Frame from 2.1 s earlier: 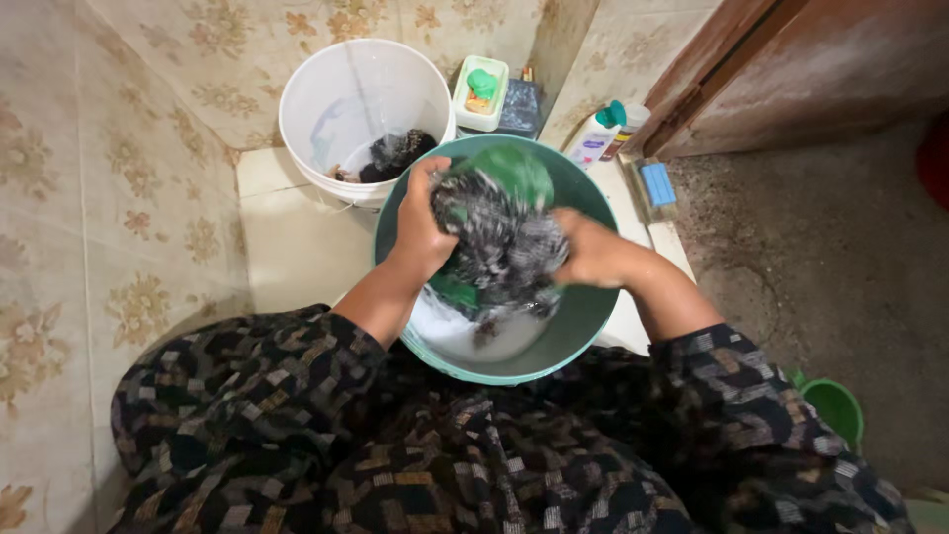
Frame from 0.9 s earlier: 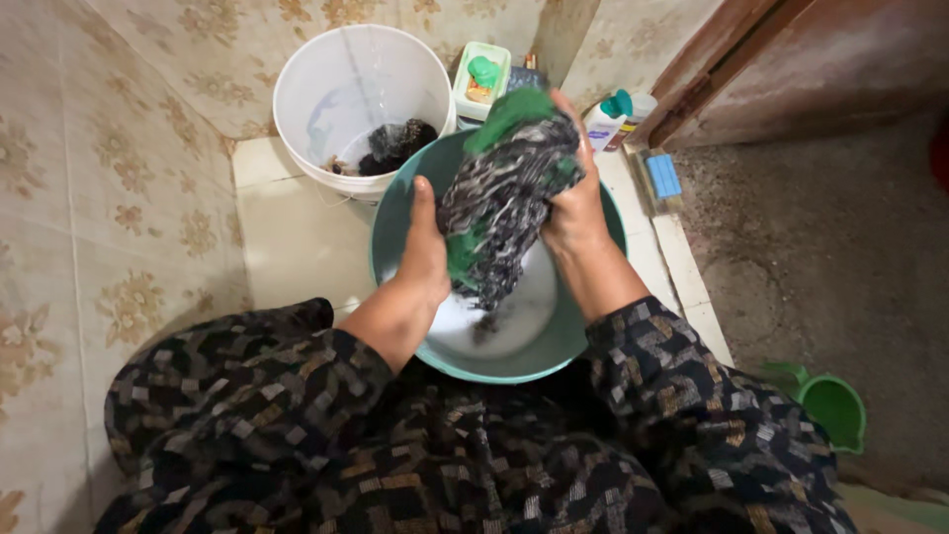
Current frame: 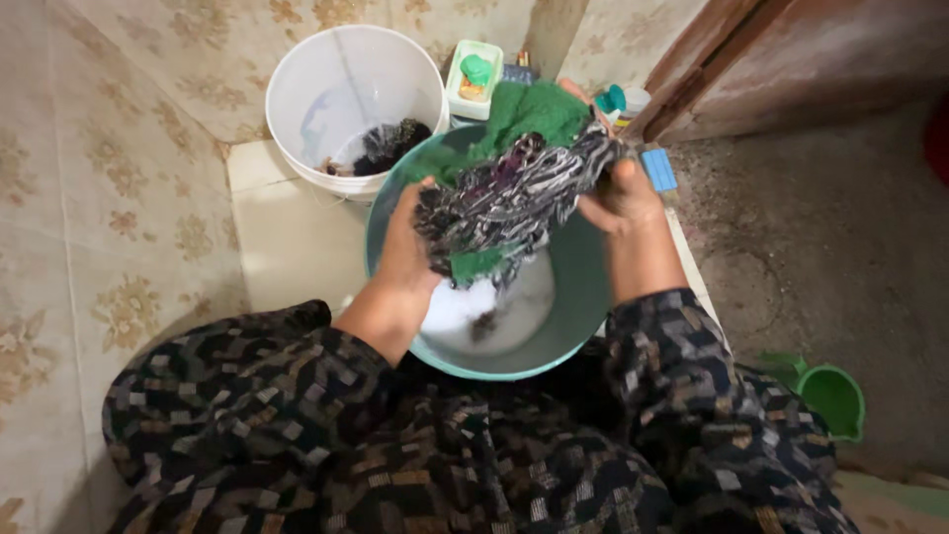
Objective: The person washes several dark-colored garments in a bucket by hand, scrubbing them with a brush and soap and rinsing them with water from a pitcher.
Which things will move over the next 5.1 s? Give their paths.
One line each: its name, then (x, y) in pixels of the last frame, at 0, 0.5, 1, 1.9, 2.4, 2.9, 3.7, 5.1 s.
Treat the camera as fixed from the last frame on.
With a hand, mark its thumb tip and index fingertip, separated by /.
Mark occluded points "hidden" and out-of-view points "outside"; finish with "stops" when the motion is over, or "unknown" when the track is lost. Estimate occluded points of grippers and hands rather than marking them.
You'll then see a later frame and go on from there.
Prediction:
green and black patterned garment: (509, 185) (512, 213) (531, 275) (513, 269) (511, 218) (347, 82) (397, 125) (371, 121)
left hand: (427, 177)/(461, 174) (502, 208)/(479, 136) (536, 305)/(568, 247) (543, 320)/(557, 309) (481, 200)/(468, 136) (286, 15)/outside (387, 52)/(390, 51) (417, 153)/(413, 113)
right hand: (628, 172)/(561, 92) (541, 150)/(528, 156) (506, 198)/(497, 206) (499, 228)/(502, 227) (534, 152)/(505, 170) (542, 127)/(507, 161) (517, 154)/(501, 180) (499, 242)/(507, 223)

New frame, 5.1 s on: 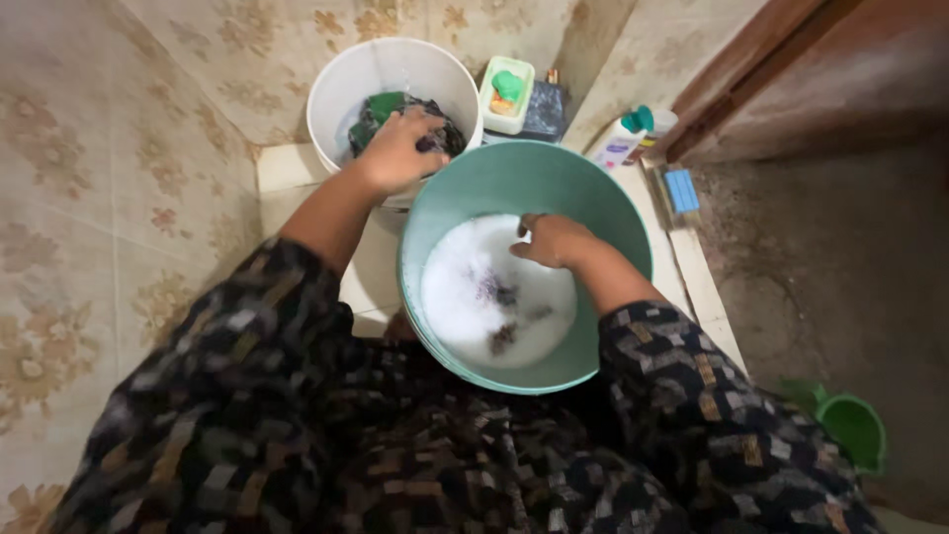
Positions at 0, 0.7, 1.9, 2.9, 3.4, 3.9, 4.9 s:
dark purple patterned garment: (498, 300) (520, 267) (531, 249) (530, 223) (526, 234) (535, 241) (523, 239)
teal plastic basin: (525, 267) (539, 248) (531, 262) (531, 262) (531, 262) (531, 262) (525, 241)
left hand: (443, 160)/(441, 121) (461, 192)/(468, 137) (512, 208)/(499, 204) (503, 155)/(496, 139) (509, 202)/(517, 182) (528, 207)/(539, 183) (500, 198)/(498, 166)
right hand: (515, 251)/(524, 234) (478, 303)/(477, 284) (595, 253)/(577, 221) (637, 179)/(630, 149) (517, 255)/(526, 151) (559, 231)/(566, 198) (498, 292)/(496, 280)

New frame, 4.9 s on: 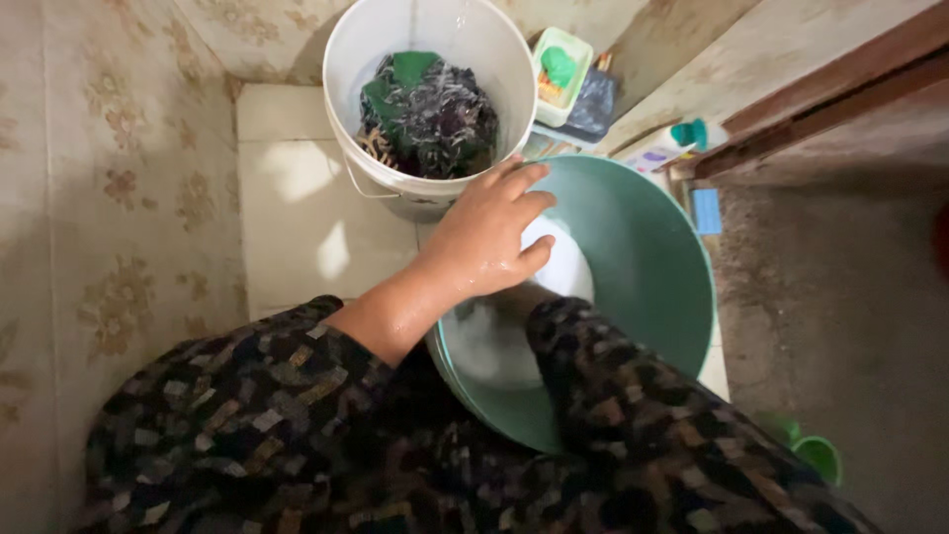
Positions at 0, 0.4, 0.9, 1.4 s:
dark purple patterned garment: (561, 288) (554, 282) (783, 271) (528, 282)
teal plastic basin: (572, 303) (577, 325) (587, 335) (591, 330)
left hand: (548, 242)/(552, 202) (555, 211)/(559, 185) (538, 195)/(545, 175) (546, 209)/(545, 185)
right hand: (493, 296)/(491, 281) (597, 272)/(593, 221) (915, 292)/outside (551, 253)/(553, 211)

